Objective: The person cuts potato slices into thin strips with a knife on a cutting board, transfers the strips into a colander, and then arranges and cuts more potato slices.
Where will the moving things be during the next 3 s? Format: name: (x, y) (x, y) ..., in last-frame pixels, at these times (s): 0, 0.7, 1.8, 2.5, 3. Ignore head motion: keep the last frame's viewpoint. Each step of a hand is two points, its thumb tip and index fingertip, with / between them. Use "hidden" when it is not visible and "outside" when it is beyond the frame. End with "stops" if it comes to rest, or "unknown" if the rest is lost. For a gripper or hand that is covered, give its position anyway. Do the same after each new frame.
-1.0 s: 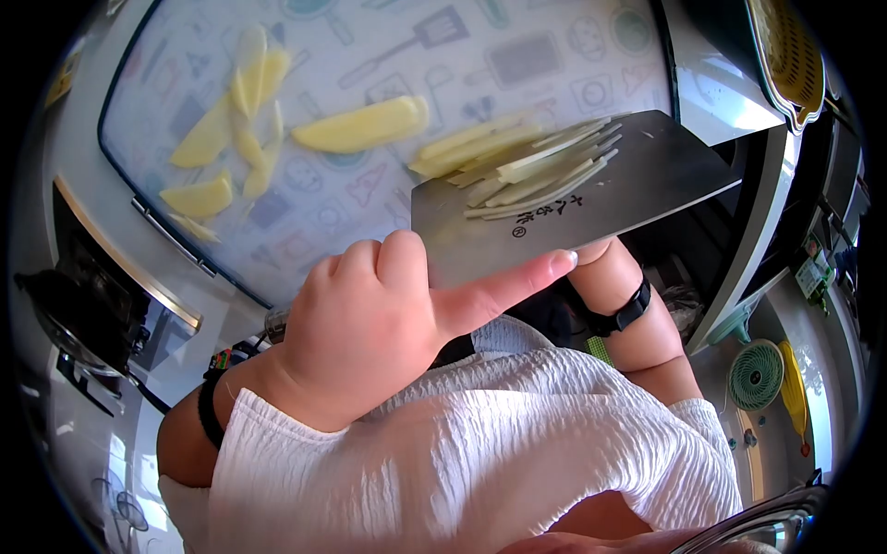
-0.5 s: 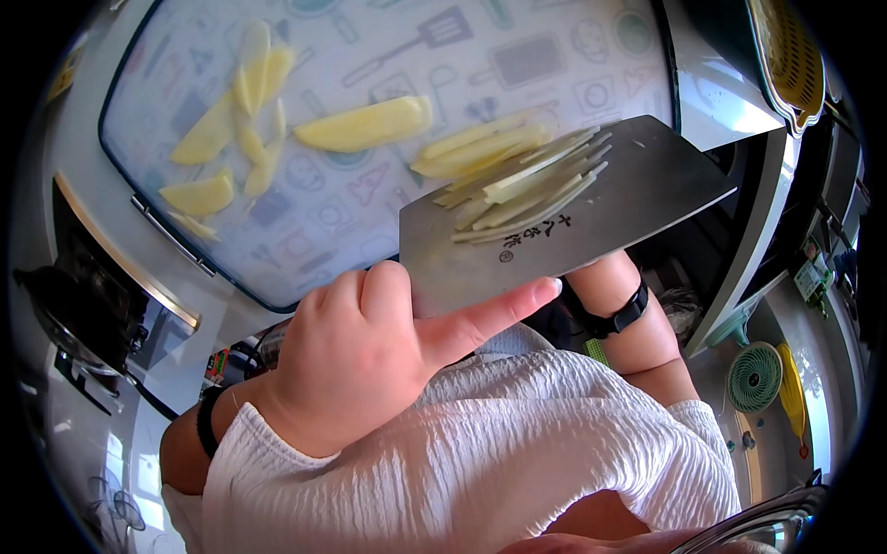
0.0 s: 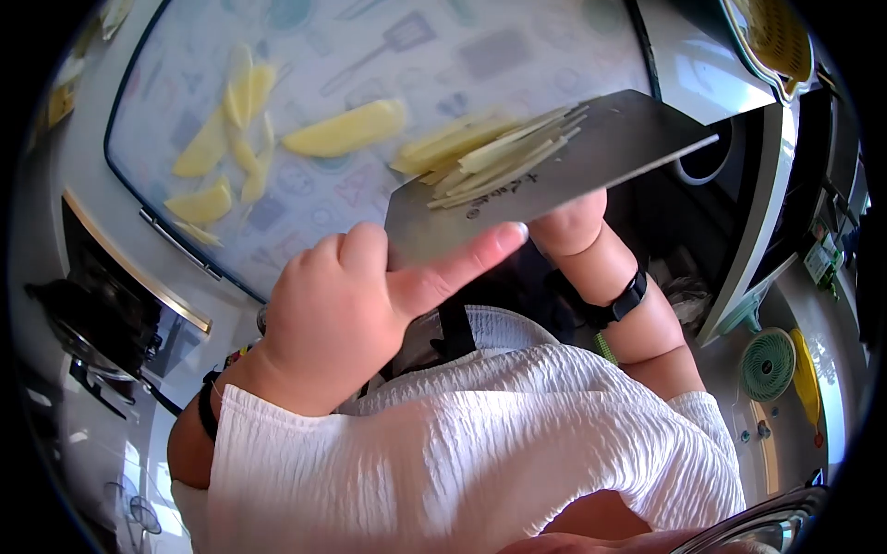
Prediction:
steel cleaver: (538, 173) (545, 142) (556, 132) (560, 128) (547, 136)
left hand: (374, 267)/(481, 228) (362, 263)/(480, 217) (372, 261)/(494, 206) (400, 240)/(500, 168) (385, 249)/(512, 187)

